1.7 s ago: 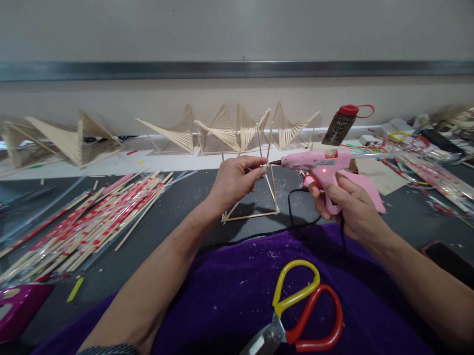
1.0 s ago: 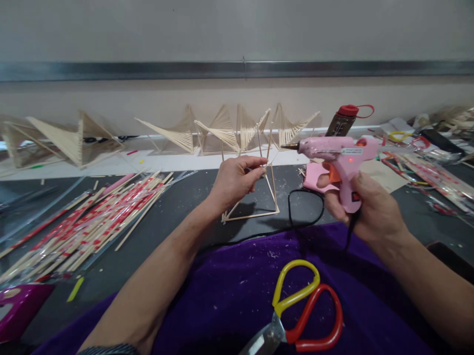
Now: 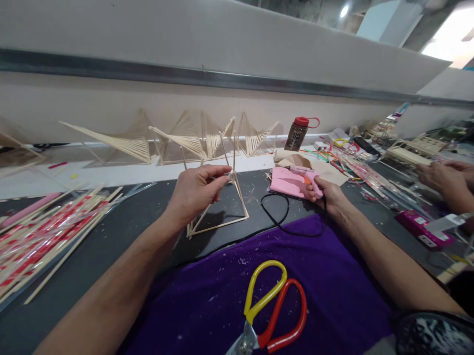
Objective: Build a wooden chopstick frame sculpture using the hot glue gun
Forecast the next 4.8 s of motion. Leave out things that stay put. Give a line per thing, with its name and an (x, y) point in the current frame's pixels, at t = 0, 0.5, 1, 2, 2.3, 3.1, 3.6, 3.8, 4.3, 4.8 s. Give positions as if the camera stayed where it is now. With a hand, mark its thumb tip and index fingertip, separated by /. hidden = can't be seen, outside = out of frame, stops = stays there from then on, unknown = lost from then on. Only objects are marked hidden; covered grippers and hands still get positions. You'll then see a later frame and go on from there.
pink hot glue gun: (309, 178) (305, 175) (302, 179) (295, 183) stops
right hand: (313, 179)/(309, 182) (311, 186)/(306, 180) (306, 189)/(303, 183) (235, 185)/(231, 186) (234, 184)/(235, 187) stops

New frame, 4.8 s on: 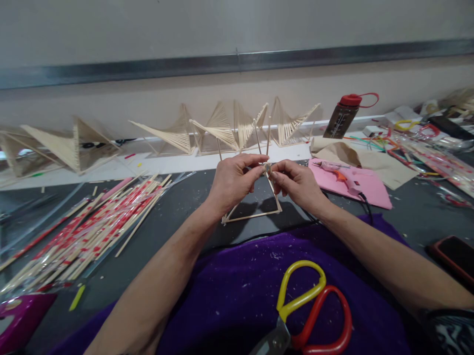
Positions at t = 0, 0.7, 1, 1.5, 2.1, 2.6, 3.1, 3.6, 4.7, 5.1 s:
left hand: (265, 169)/(269, 160) (266, 170)/(269, 160) (265, 170)/(268, 159) (265, 170)/(268, 159) (265, 169)/(268, 159) (266, 170)/(269, 159) (263, 169)/(267, 157) (267, 174)/(269, 153) (263, 169)/(264, 152) (262, 169)/(264, 154)

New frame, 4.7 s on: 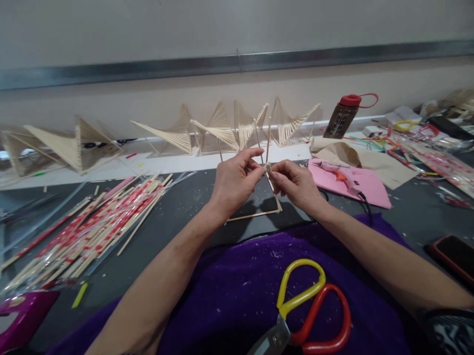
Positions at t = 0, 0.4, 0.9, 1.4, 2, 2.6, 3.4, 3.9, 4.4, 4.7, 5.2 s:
left hand: (264, 169)/(264, 152) (263, 169)/(264, 154) (263, 170)/(265, 156) (263, 170)/(264, 157) (259, 170)/(260, 157) (260, 169)/(259, 158) (267, 179)/(266, 175) (265, 174)/(266, 174) stops
right hand: (270, 174)/(271, 177) (271, 175)/(272, 178) (271, 175)/(271, 178) (271, 175)/(271, 178) (271, 177)/(268, 175) (271, 179)/(269, 177) (268, 177)/(268, 175) (270, 175)/(267, 176) (270, 175)/(267, 176) (274, 165)/(268, 161) (269, 166)/(266, 165)

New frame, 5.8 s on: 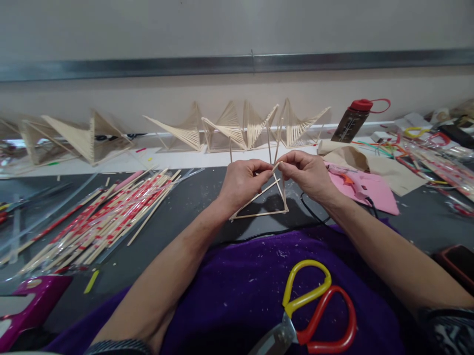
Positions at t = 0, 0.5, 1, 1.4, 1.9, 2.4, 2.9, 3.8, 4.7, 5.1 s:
wooden chopstick: hidden hidden hidden hidden hidden (272, 176) (269, 175) (246, 152) (252, 146) (257, 142)
left hand: (273, 174)/(275, 173) (273, 172)/(274, 171) (275, 172)/(273, 169) (257, 163)/(259, 167) (252, 163)/(242, 177) (256, 179)/(263, 173) (260, 179)/(265, 175) (251, 165)/(255, 166) (246, 160)/(246, 162) (244, 160)/(244, 161)
right hand: (278, 166)/(278, 167) (278, 170)/(276, 166) (280, 173)/(276, 166) (291, 166)/(292, 169) (284, 180)/(277, 179) (282, 176)/(282, 177) (279, 163)/(279, 161) (246, 155)/(246, 152) (268, 146)/(262, 149) (278, 128)/(275, 131)

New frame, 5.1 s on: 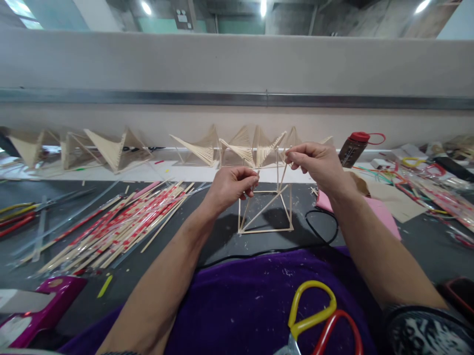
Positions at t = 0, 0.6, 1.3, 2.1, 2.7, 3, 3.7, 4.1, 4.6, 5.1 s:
wooden chopstick: (271, 166) (269, 166) (251, 167) stops
left hand: (260, 180)/(259, 181) (260, 178)/(257, 179) (257, 176)/(254, 177) (253, 175)/(249, 167) (250, 176)/(252, 167) stops
right hand: (290, 156)/(287, 157) (281, 159)/(278, 162) (254, 162)/(251, 168) (252, 162)/(246, 166) (252, 165)/(245, 167) (252, 165)/(245, 167) (251, 165)/(246, 167) (252, 165)/(246, 168) (253, 165)/(246, 168) (249, 167)/(248, 168)

